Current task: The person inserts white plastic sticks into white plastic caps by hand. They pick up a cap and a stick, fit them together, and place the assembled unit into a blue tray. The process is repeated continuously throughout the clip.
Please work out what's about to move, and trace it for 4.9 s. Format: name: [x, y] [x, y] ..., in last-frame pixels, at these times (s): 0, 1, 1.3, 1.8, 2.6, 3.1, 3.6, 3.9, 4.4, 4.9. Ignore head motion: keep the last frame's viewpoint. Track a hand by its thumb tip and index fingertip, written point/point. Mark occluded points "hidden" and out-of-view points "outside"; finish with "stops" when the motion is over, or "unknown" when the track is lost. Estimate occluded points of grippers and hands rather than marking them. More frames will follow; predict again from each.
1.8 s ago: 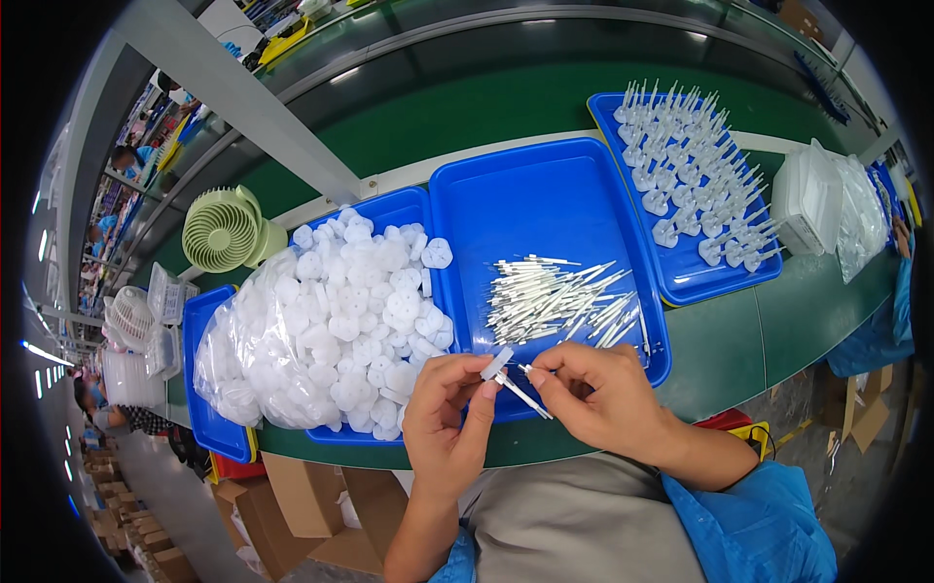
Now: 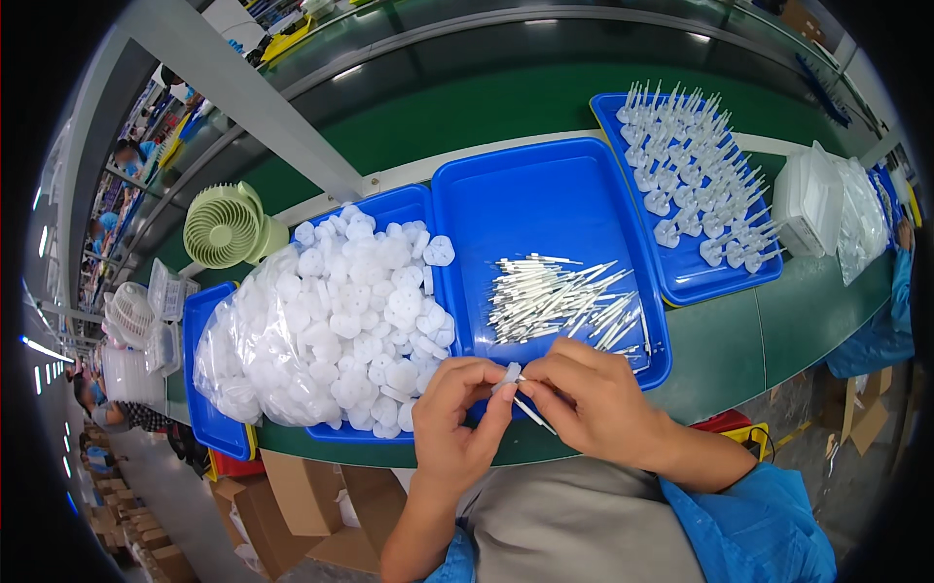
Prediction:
white plastic cap with sticks: [509, 376] [517, 371] [595, 327] [714, 256] [723, 268] stops
white plastic cap: hidden hidden hidden hidden [425, 374] [483, 356] [479, 359] [480, 360] [493, 363] [504, 366]
white plastic stick: [521, 380] [540, 407] hidden hidden hidden hidden hidden hidden hidden hidden
white plastic stick: hidden hidden hidden hidden hidden hidden [539, 357] [526, 367] stops
left hand: [506, 389]/[500, 375] [509, 394]/[499, 372] [504, 392]/[481, 354] [433, 378]/[411, 354] [426, 379]/[416, 364] [478, 374]/[460, 342] [470, 366]/[464, 345] [475, 367]/[467, 346] [487, 372]/[479, 346] [500, 384]/[492, 361]
right hand: [529, 389]/[534, 384] [548, 389]/[537, 361] [606, 344]/[610, 297] [712, 281]/[718, 253] [689, 284]/[703, 255] [576, 380]/[574, 355] [550, 368]/[555, 357] [545, 376]/[548, 362] [538, 384]/[533, 369] [538, 389]/[535, 374]

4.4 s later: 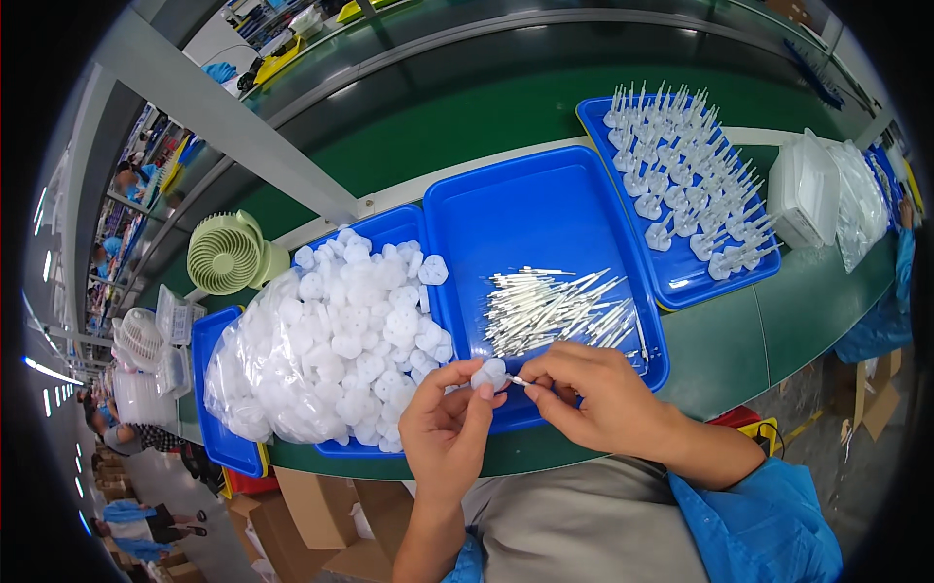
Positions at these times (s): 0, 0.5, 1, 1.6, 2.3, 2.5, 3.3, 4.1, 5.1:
white plastic cap: [490, 376] [502, 379] [507, 389] [501, 387] [502, 394] [501, 394] [490, 374] [500, 384] [507, 384]
white plastic stick: [520, 382] [522, 383] [523, 393] [517, 396] hidden hidden [503, 413] [520, 409] [522, 418]
left hand: [485, 385]/[476, 360] [499, 396]/[490, 375] [506, 403]/[496, 384] [504, 406]/[492, 387] [504, 410]/[497, 382] [500, 410]/[490, 382] [478, 390]/[466, 359] [501, 404]/[491, 380] [501, 403]/[496, 390]
right hand: [535, 395]/[529, 381] [536, 400]/[532, 385] [529, 409]/[533, 400] [523, 406]/[524, 392] [526, 416]/[521, 397] [527, 416]/[522, 400] [529, 395]/[530, 381] [527, 401]/[526, 389] [523, 407]/[529, 398]

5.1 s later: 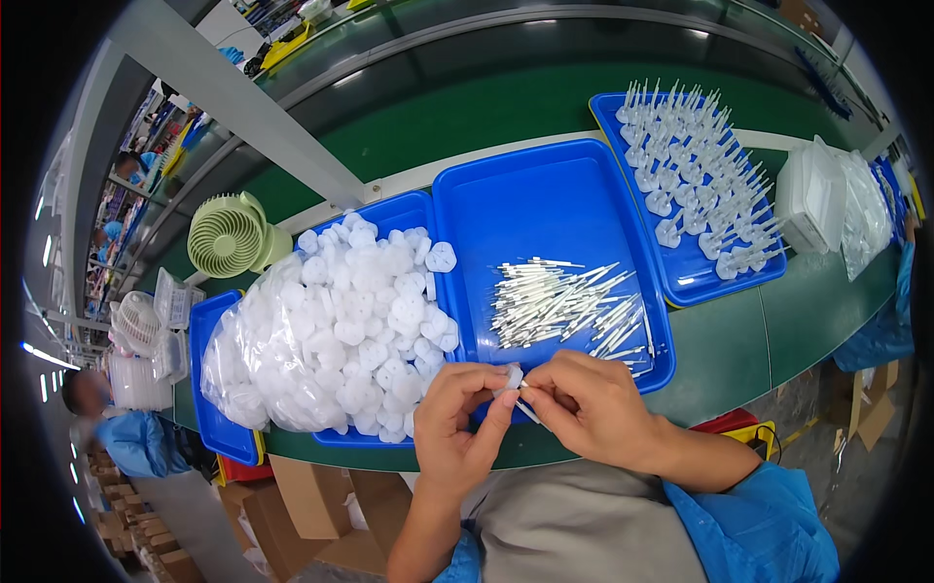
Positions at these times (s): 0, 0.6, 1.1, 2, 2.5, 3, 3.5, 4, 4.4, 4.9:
white plastic cap: [512, 376] [507, 385] [518, 382] [504, 371] [485, 364] [498, 367] [498, 365] [508, 380] stops
white plastic stick: [527, 411] hidden hidden [527, 411] [494, 403] [500, 405] [516, 402] [531, 408] [535, 426] [531, 418]
white plastic stick: [524, 385] hidden hidden [536, 400] [491, 397] [513, 409] [527, 404] hidden hidden hidden
white plastic stick: hidden hidden hidden hidden [563, 365] [534, 379] [532, 376] [527, 385] stops
left hand: [506, 395]/[501, 381] [504, 401]/[505, 369] [506, 397]/[514, 373] [497, 387]/[499, 365] [469, 376]/[464, 343] [485, 381]/[483, 350] [491, 385]/[487, 355] [511, 393]/[503, 374] stops
right hand: [528, 400]/[535, 391] [530, 405]/[532, 392] [535, 401]/[535, 392] [559, 393]/[564, 372] [573, 376]/[571, 359] [542, 389]/[535, 371] [553, 393]/[540, 376] [533, 395]/[537, 384] stops

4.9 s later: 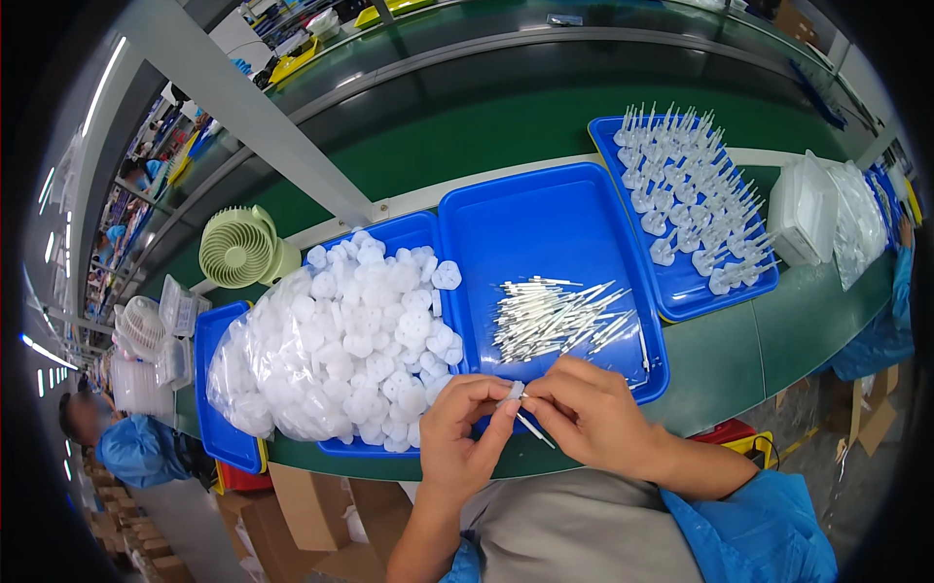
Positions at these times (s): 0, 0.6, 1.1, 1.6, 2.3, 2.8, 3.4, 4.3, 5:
white plastic cap: [515, 391] [512, 396] [513, 396] [575, 363] [701, 279] hidden hidden hidden hidden
white plastic cap: hidden hidden hidden hidden [455, 400] [478, 390] [498, 383] [506, 380] [516, 383]
left hand: [509, 404]/[505, 391] [506, 411]/[508, 386] [514, 413]/[516, 393] [502, 402]/[480, 361] [451, 410]/[433, 392] [474, 395]/[466, 376] [493, 389]/[485, 369] [502, 393]/[492, 379] [507, 397]/[502, 383]
right hand: [531, 408]/[535, 399] [531, 415]/[530, 400] [533, 417]/[532, 402] [592, 376]/[588, 339] [672, 311]/[684, 282] [589, 389]/[585, 362] [534, 401]/[535, 384] [536, 402]/[536, 392] [534, 399]/[542, 396]

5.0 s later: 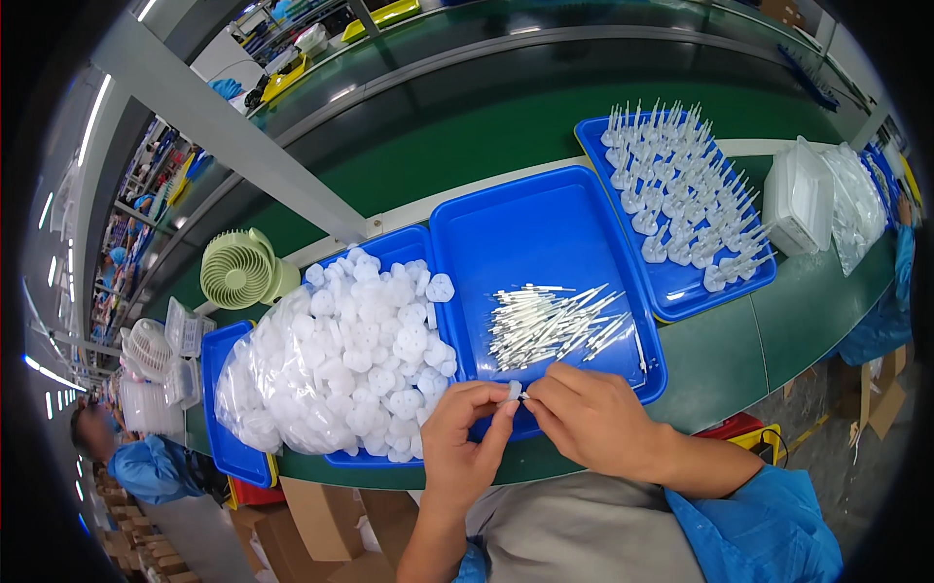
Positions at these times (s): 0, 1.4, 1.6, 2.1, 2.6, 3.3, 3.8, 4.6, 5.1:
white plastic cap: [514, 391] [509, 399] [508, 401] [482, 402] [464, 390] [442, 375] [453, 371] [463, 402] [448, 390]
white plastic stick: [525, 395] hidden hidden [507, 435] [493, 418] [475, 396] [482, 393] [486, 432] [475, 420]
blue badge in clear sleeve: hidden hidden [459, 88] [459, 88] [456, 387] [481, 264] [442, 128] [355, 181] [355, 181]
left hand: [505, 404]/[500, 391] [511, 424]/[501, 408] [512, 420]/[500, 403] [482, 411]/[478, 390] [408, 400]/[406, 381] [445, 383]/[436, 364] [457, 382]/[447, 360] [460, 414]/[452, 395] [445, 399]/[440, 383]
right hand: [531, 406]/[539, 403] [531, 422]/[529, 408] [529, 425]/[528, 408] [565, 399]/[557, 375] [483, 392]/[467, 329] [515, 235]/[521, 241] [471, 115]/[474, 110] [576, 375]/[569, 349] [558, 382]/[553, 367]

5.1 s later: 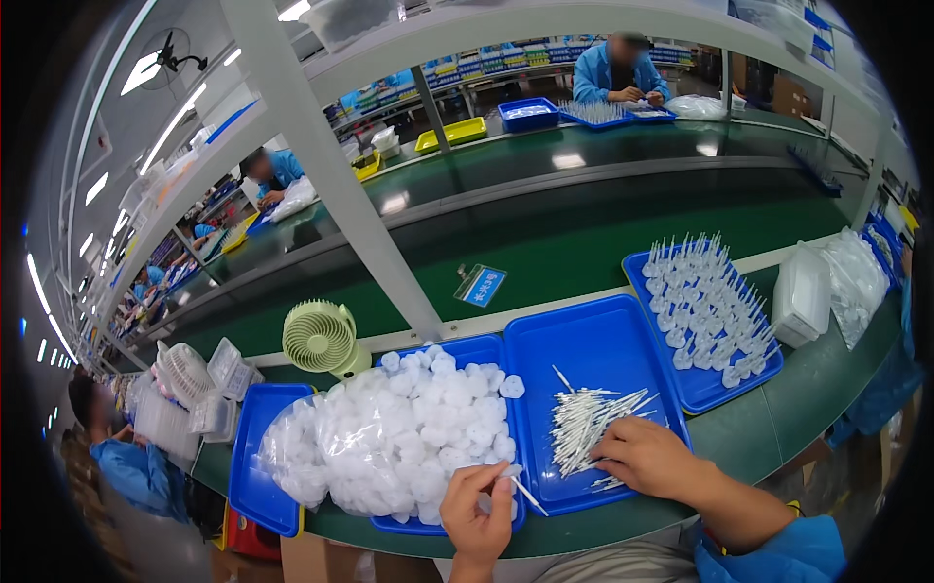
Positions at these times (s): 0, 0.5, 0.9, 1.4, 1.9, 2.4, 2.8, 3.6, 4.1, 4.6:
white plastic cap: [509, 471] [532, 469] [551, 465] [559, 467] [559, 468] [564, 479] [566, 483] [566, 482] [567, 481] [545, 475]
white plastic stick: [530, 497] [544, 495] [547, 485] [558, 492] [576, 495] [587, 503] [583, 514] hidden hidden [558, 506]
white plastic stick: hidden hidden [583, 461] [590, 465] [582, 473] [579, 481] [578, 485] hidden hidden [568, 501]
left hand: [505, 478]/[503, 464] [520, 474]/[518, 457] [539, 472]/[531, 447] [549, 478]/[542, 451] [552, 482]/[547, 461] [561, 490]/[557, 475] [562, 491]/[558, 479] [568, 495]/[562, 478] [566, 496]/[564, 478] [536, 484]/[530, 474]
right hand: [600, 470]/[597, 458] [598, 471]/[600, 460] [596, 473]/[595, 456] [591, 476]/[588, 459] [589, 484]/[586, 471] [582, 492]/[582, 484] [583, 492]/[586, 486] [582, 497]/[582, 483] [583, 502]/[582, 486] [613, 472]/[610, 461]

